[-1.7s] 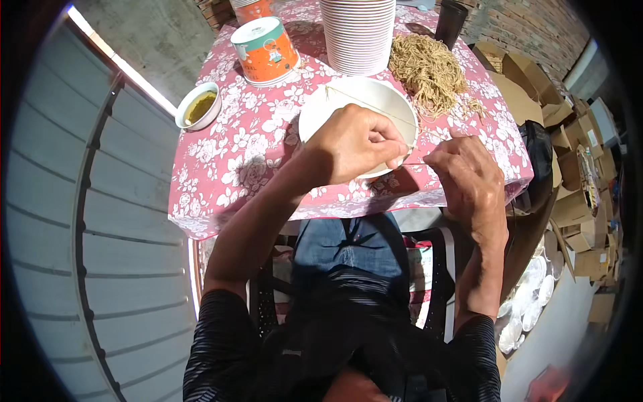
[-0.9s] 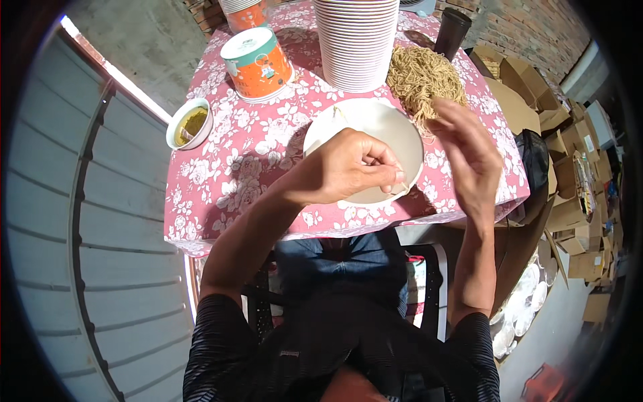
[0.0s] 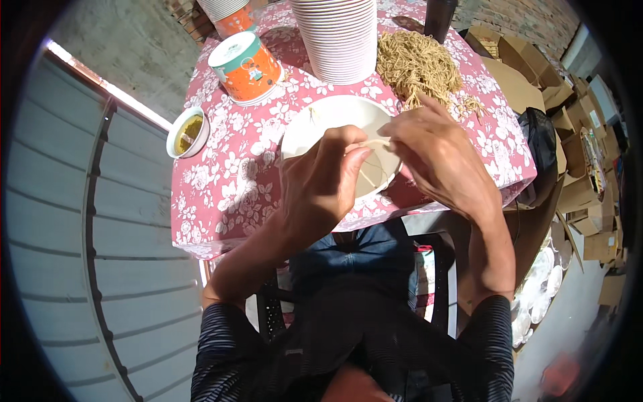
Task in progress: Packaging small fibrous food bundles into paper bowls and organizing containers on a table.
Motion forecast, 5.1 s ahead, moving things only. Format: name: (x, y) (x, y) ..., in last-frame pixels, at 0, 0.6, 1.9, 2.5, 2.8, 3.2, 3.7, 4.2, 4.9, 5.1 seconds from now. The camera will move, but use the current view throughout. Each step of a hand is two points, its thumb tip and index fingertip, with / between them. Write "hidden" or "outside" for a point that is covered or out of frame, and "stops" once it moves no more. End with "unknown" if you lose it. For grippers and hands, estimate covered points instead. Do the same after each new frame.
orange paper bucket with white interior: (342, 147) (337, 139) (332, 139) (335, 142) (336, 142) (337, 142) (340, 144) (333, 145) stops
piece of tan twine: (370, 144) (358, 145) (388, 166) (385, 167) (391, 165) (392, 166) (383, 169) (382, 168) (379, 161) (377, 156)
left hand: (364, 153)/(360, 136) (342, 146)/(340, 142) (375, 151)/(377, 153) (378, 152)/(374, 146) (383, 167)/(383, 154) (382, 172)/(380, 159) (376, 167)/(375, 160) (375, 165)/(372, 156) (373, 162)/(364, 148) (372, 164)/(363, 152)
right hand: (395, 145)/(391, 133) (386, 117)/(380, 96) (391, 163)/(392, 156) (400, 176)/(402, 173) (400, 176)/(404, 177) (399, 168)/(400, 164) (382, 176)/(381, 152) (396, 166)/(388, 155) (374, 173)/(378, 155) (376, 172)/(383, 162)

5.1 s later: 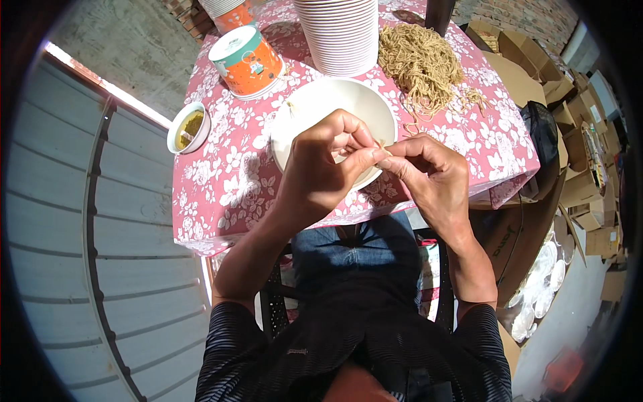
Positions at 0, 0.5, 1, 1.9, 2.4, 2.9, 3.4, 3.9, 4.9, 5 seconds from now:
orange paper bucket with white interior: (335, 133) (327, 131) (331, 131) (328, 134) (326, 133) (324, 132) (322, 138) (335, 146) (352, 150) (356, 154)
piece of tan twine: (383, 147) (384, 147) (384, 154) (383, 157) (386, 155) (379, 156) (395, 154) (388, 131) (408, 116) (408, 118)
left hand: (378, 154)/(369, 142) (376, 152)/(373, 143) (372, 153)/(376, 144) (373, 157)/(373, 159) (375, 155)/(375, 150) (356, 167)/(368, 154) (376, 169)/(375, 158) (376, 183)/(372, 176) (381, 213)/(370, 195) (360, 216)/(358, 200)
right hand: (382, 163)/(389, 153) (390, 161)/(395, 156) (389, 160)/(396, 156) (388, 165)/(390, 155) (396, 164)/(397, 157) (401, 158)/(403, 150) (403, 150)/(401, 136) (418, 118)/(414, 104) (427, 99)/(420, 86) (433, 105)/(425, 90)

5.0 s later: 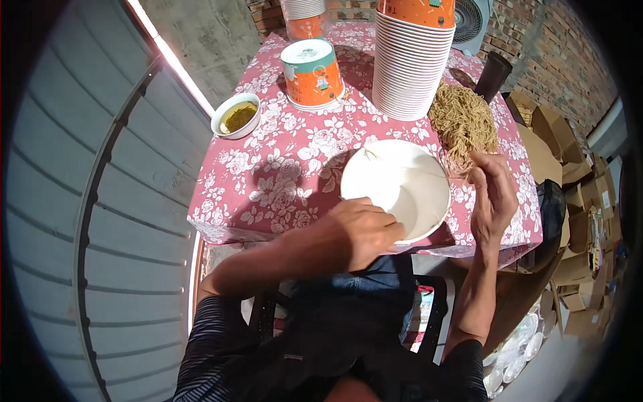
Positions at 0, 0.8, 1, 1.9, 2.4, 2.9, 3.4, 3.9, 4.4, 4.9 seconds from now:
orange paper bucket with white interior: (396, 192) (357, 183) (341, 94) (312, 70) stops
orange paper bucket with white interior: (416, 11) (416, 11) (416, 11) (416, 11) (416, 11) outside outside outside outside outside
left hand: (387, 247)/(389, 233) (305, 133)/(310, 125) (288, 52)/(303, 53) (326, 59)/(327, 49) outside (401, 27)/(380, 4) (396, 26)/(377, 2) (387, 27)/(368, 4) (389, 24)/(379, 1) outside
right hand: (473, 169)/(471, 155) (405, 207)/(400, 202) (398, 130)/(387, 124) (344, 96)/(347, 111) (442, 53)/(461, 51) (444, 33)/(457, 27) (446, 30)/(458, 26) (448, 27)/(461, 27) (449, 34)/(461, 26) (452, 19)/(461, 7)

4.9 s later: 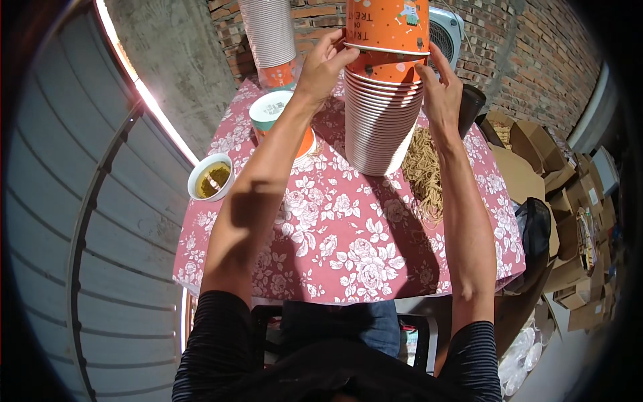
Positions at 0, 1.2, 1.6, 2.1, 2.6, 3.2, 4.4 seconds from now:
orange paper bucket with white interior: (388, 22) (350, 199) (347, 224) (341, 229) (349, 229) stops
piece of tan twine: hidden hidden hidden hidden (418, 234) (419, 223) (402, 273)
left hand: (359, 49)/(352, 31) (263, 196)/(293, 184) (322, 270)/(327, 239) (321, 269)/(329, 262) (347, 273)/(349, 262) (362, 307)/(372, 307) (376, 305)/(372, 305)
right hand: (420, 64)/(430, 45) (410, 170)/(416, 164) (389, 202)/(396, 203) (424, 195)/(419, 191) (431, 243)/(430, 237) (423, 245)/(424, 243) (390, 286)/(394, 280)

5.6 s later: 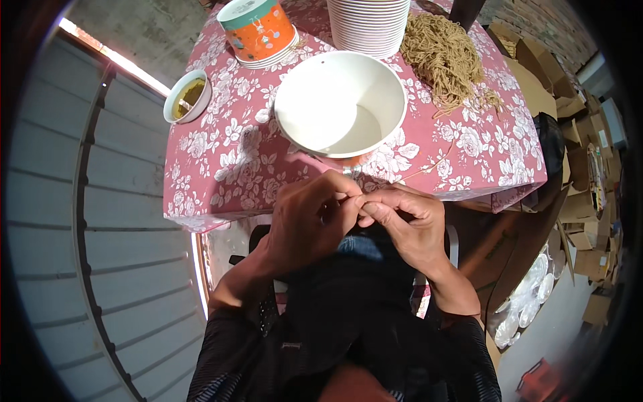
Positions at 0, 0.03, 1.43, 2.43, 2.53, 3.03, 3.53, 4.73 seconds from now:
piece of tan twine: (417, 175) (415, 175) (426, 170) (431, 167) (432, 168) (416, 178) (416, 178) (402, 179)
left hand: (354, 200)/(352, 197) (352, 197)/(349, 193) (339, 162)/(339, 135) (349, 174)/(378, 155) (348, 175)/(375, 158) (358, 171)/(360, 167) (360, 173)/(362, 163) (343, 149)/(355, 116)
right hand: (368, 206)/(361, 200) (370, 203)/(364, 198) (374, 170)/(378, 173) (379, 171)/(377, 179) (380, 174)/(377, 182) (378, 177)/(383, 167) (379, 179)/(376, 181) (386, 169)/(383, 172)

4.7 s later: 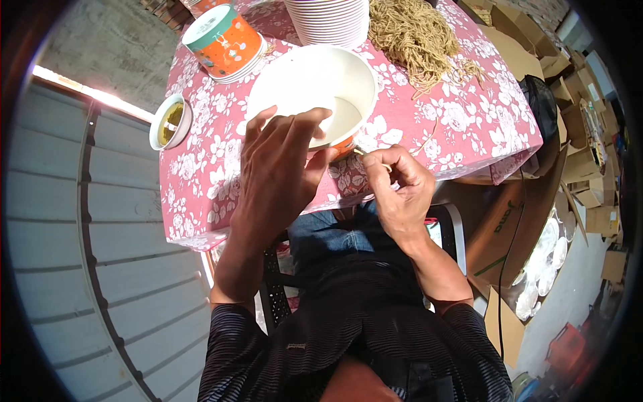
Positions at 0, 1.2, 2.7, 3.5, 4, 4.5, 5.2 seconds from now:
orange paper bucket with white interior: (311, 98) (314, 99) (300, 106) (306, 101) (313, 104) stops
piece of tan twine: (388, 167) (410, 154) (410, 152) (367, 153) (372, 132) (379, 125) (369, 133)
left hand: (322, 147)/(326, 112) (333, 154)/(331, 110) (331, 133)/(335, 129) (361, 122)/(359, 117) (364, 139)/(360, 141) (363, 123)/(358, 132) (358, 120)/(360, 109)
right hand: (370, 160)/(368, 163) (351, 151)/(359, 156) (349, 148)/(354, 149) (381, 156)/(386, 151) (381, 122)/(387, 119) (371, 147)/(374, 131) (378, 146)/(374, 142)

